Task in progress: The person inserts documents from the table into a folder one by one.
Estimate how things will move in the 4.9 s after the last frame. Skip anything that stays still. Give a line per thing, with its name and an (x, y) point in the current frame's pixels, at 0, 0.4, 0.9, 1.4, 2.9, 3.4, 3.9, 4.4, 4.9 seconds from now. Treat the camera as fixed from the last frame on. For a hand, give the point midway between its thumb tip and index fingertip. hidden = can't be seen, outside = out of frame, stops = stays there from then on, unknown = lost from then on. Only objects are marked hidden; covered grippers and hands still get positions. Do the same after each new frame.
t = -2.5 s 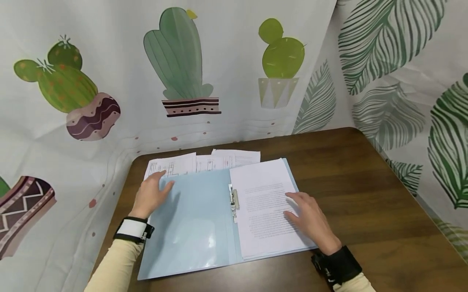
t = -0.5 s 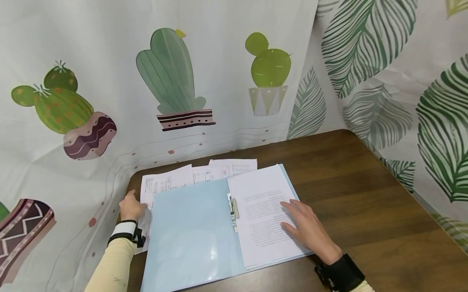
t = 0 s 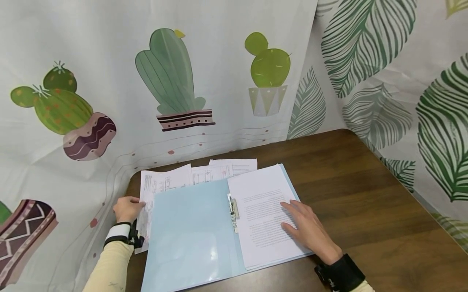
technical drawing sheet with red stamp: (155, 190) (151, 192) (157, 170) (181, 165) (252, 191) (276, 188) (289, 191) (296, 192) (296, 193)
left hand: (138, 202) (128, 183) (139, 159) (159, 152) (215, 181) (216, 200) (218, 224) (219, 228) unknown

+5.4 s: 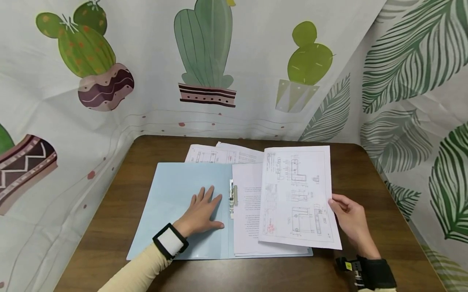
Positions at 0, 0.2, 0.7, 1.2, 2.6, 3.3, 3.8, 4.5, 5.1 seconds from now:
technical drawing sheet with red stamp: (298, 195) (293, 196) (280, 199) (270, 203) (267, 206) stops
right hand: (325, 196) (320, 196) (305, 196) (295, 198) (287, 204) stops

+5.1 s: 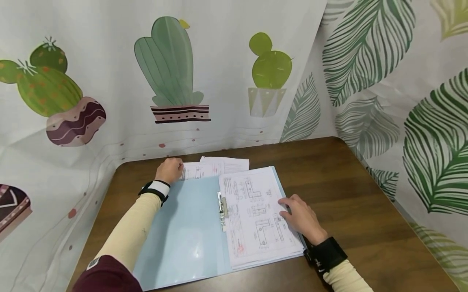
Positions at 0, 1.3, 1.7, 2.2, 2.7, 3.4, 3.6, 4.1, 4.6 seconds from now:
technical drawing sheet with red stamp: (199, 171) (201, 170) (201, 170) (201, 169) (190, 167) (176, 138) (175, 136) (197, 154) (227, 198)
left hand: (179, 167) (182, 164) (181, 163) (180, 157) (175, 148) (142, 111) (138, 108) (151, 123) (184, 156)
right hand: (276, 208) (276, 208) (277, 208) (277, 208) (277, 208) (277, 208) (276, 208) (277, 207) (285, 203)

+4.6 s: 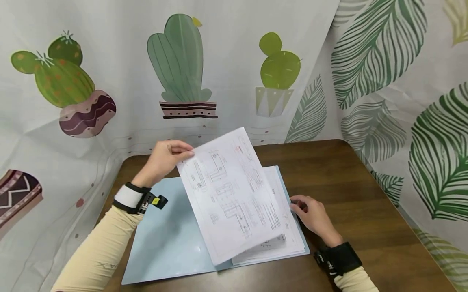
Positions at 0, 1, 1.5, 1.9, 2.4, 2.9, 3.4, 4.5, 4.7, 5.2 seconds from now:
technical drawing sheet with red stamp: (231, 195) (263, 224) (266, 225) (267, 225) (272, 218) (289, 212) (291, 212) (263, 214) stops
left hand: (192, 152) (226, 177) (232, 179) (233, 180) (226, 180) (209, 209) (208, 216) unknown
right hand: (288, 202) (288, 196) (287, 200) (286, 204) (292, 199) (308, 196) (311, 195) (281, 196) stops

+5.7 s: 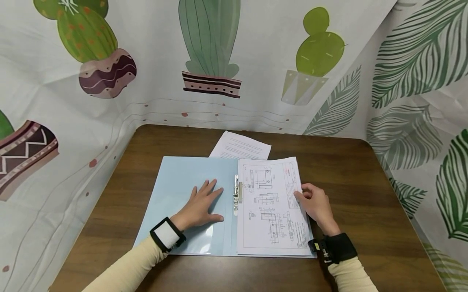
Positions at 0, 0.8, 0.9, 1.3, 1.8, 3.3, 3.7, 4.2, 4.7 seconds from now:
right hand: (293, 190) (291, 199) (291, 199) (292, 195) (293, 158) (263, 152) (263, 153) (262, 144) (270, 121)

